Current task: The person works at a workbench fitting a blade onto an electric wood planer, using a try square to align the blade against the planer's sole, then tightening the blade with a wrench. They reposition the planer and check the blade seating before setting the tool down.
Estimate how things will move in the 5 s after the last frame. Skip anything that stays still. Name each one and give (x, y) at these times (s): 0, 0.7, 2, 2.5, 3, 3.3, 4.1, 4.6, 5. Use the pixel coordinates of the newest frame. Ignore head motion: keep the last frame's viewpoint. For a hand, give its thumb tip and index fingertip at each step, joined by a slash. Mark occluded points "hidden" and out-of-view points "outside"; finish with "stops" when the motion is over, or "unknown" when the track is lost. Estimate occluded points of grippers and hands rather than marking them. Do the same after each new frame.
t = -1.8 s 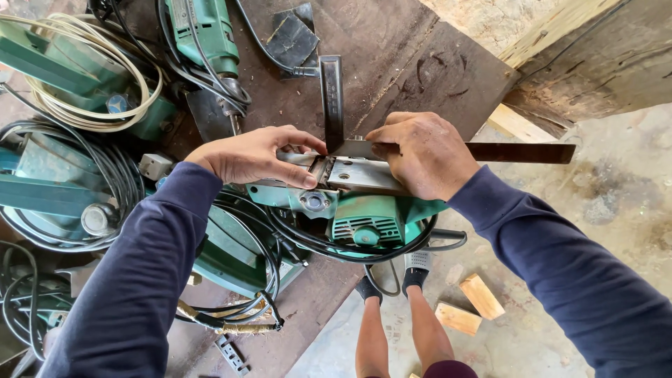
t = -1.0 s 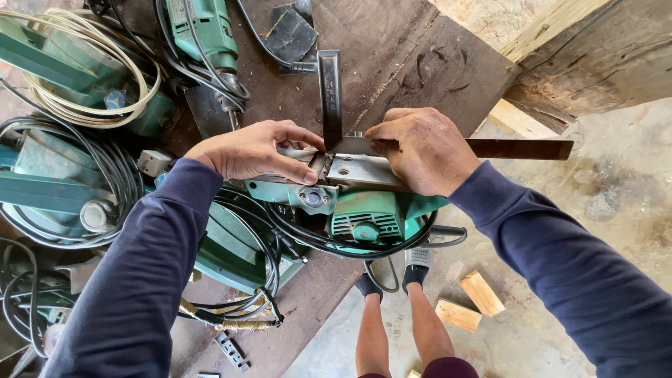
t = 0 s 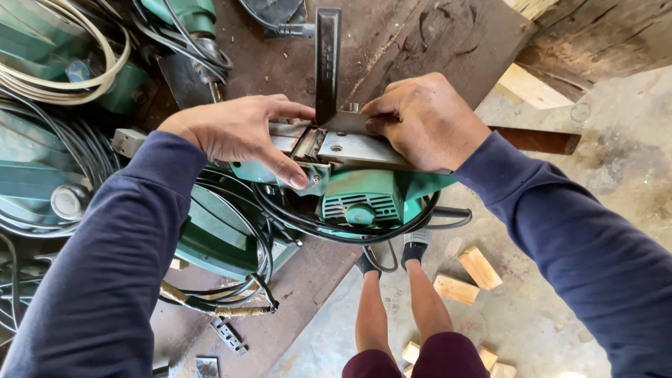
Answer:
metal try square: (349, 122) (348, 121) (346, 121) (363, 143) (339, 142) (338, 138) stops
left hand: (298, 189)/(312, 117) (301, 190)/(310, 116) (300, 189)/(310, 116) (291, 190)/(315, 128) (291, 190)/(317, 127) (292, 188)/(317, 127) (290, 190)/(310, 132) (292, 191)/(318, 131) (293, 188)/(318, 127)
right hand: (371, 128)/(369, 113) (368, 126)/(366, 111) (366, 126)/(362, 110) (396, 139)/(378, 122) (364, 143)/(352, 132) (362, 139)/(354, 130) (365, 141)/(352, 129) (360, 142)/(352, 129) (360, 136)/(350, 125)

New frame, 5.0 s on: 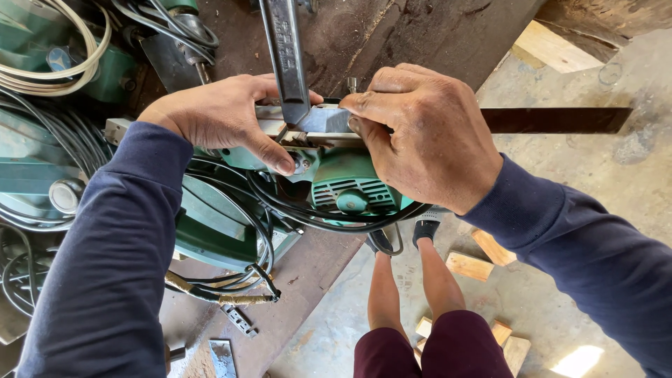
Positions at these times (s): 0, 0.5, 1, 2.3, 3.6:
right hand: (358, 117)/(346, 105) (363, 123)/(351, 110) (365, 121)/(353, 109) (362, 123)/(354, 110) (374, 123)/(356, 112)

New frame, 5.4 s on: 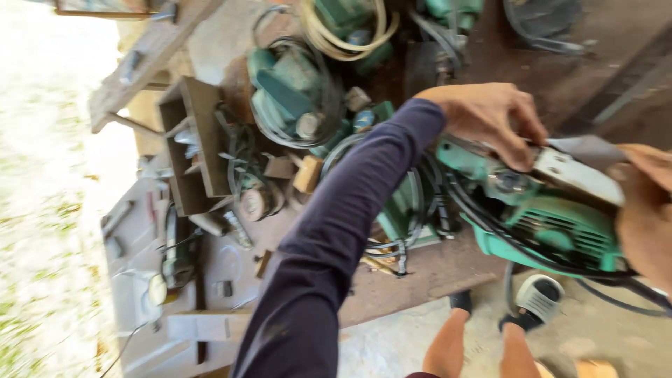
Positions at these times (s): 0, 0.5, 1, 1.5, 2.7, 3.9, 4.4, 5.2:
metal try square: (588, 149) (571, 146) (564, 153) (557, 151) (558, 149) (551, 147) (565, 143) (562, 123)
green electric wood planer: (546, 206) (524, 197) (529, 198) (523, 192) (508, 193) (504, 193) (504, 193) (518, 182)
left hand: (521, 168)/(537, 148) (503, 160)/(516, 135) (494, 173)/(515, 130) (476, 185)/(510, 132) (466, 184)/(515, 126) (461, 184)/(520, 125) (461, 182)/(521, 107) (467, 176)/(516, 114)
right hand: (620, 167)/(607, 162) (607, 154)/(602, 137) (603, 162)/(591, 144) (601, 159)/(588, 141) (605, 158)/(590, 148) (597, 161)/(579, 148) (607, 158)/(593, 146) (589, 132)/(583, 119)

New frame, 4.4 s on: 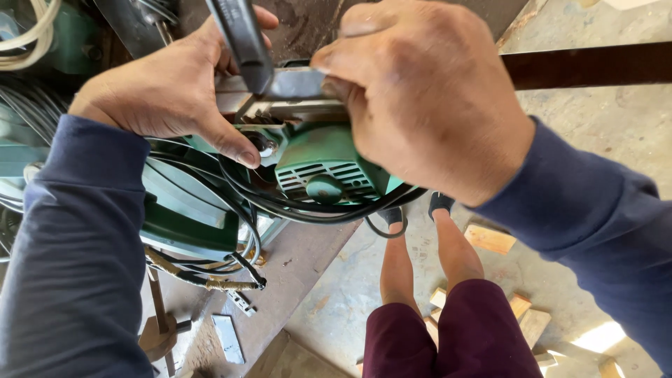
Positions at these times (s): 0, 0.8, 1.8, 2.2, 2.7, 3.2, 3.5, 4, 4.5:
metal try square: (297, 84) (319, 42) (314, 41) (315, 40) (295, 39) (280, 90) stops
green electric wood planer: (308, 149) (310, 133) (317, 135) (317, 132) (309, 129) (306, 133) stops
left hand: (253, 161)/(272, 36) (247, 156)/(276, 47) (260, 151)/(270, 47) (259, 143)/(272, 52) (251, 114)/(270, 72) (247, 115)/(276, 61) (249, 114)/(276, 63) stops
right hand: (351, 83)/(327, 75) (348, 44)/(339, 27) (343, 44)/(332, 25) (343, 43)/(336, 24) (331, 37)/(317, 23) (328, 79)/(301, 74) (330, 85)/(300, 81) (338, 83)/(303, 75) (336, 89)/(298, 72)

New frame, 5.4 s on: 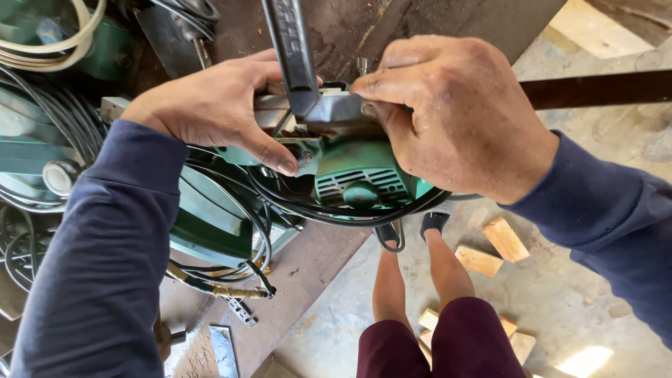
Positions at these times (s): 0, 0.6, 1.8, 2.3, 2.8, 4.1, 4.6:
metal try square: (339, 108) (333, 110) (354, 77) (352, 84) (346, 88) (349, 120) (337, 118)
left hand: (290, 173)/(314, 103) (294, 172)/(321, 90) (291, 152)/(319, 104) (293, 151)/(321, 105) (294, 148)/(318, 103) (286, 198)/(303, 93) (288, 194)/(310, 101)
right hand: (381, 100)/(360, 92) (369, 103)/(350, 95) (387, 79)/(378, 63) (380, 90)/(372, 68) (376, 96)/(368, 72) (386, 120)/(374, 107) (376, 112)/(361, 101)

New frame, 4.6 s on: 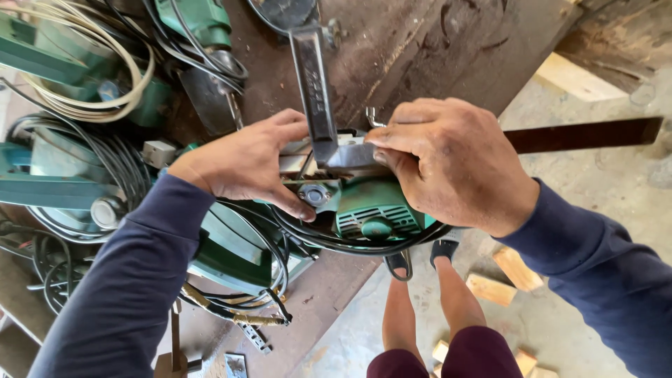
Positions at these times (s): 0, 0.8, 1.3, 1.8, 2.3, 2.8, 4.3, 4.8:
metal try square: (354, 155) (346, 157) (340, 159) (355, 155) (364, 131) (360, 132) stops
left hand: (308, 223)/(328, 139) (308, 218)/(333, 136) (307, 222)/(336, 140) (312, 220)/(330, 141) (305, 218)/(329, 130) (310, 221)/(324, 125) (311, 222)/(325, 126) (309, 223)/(324, 120)
right hand: (388, 151)/(375, 141) (372, 152)/(357, 143) (366, 158)/(349, 147) (383, 152)/(368, 140) (390, 133)/(381, 118) (385, 132)/(374, 119) (387, 132)/(373, 119) (390, 135)/(371, 121)

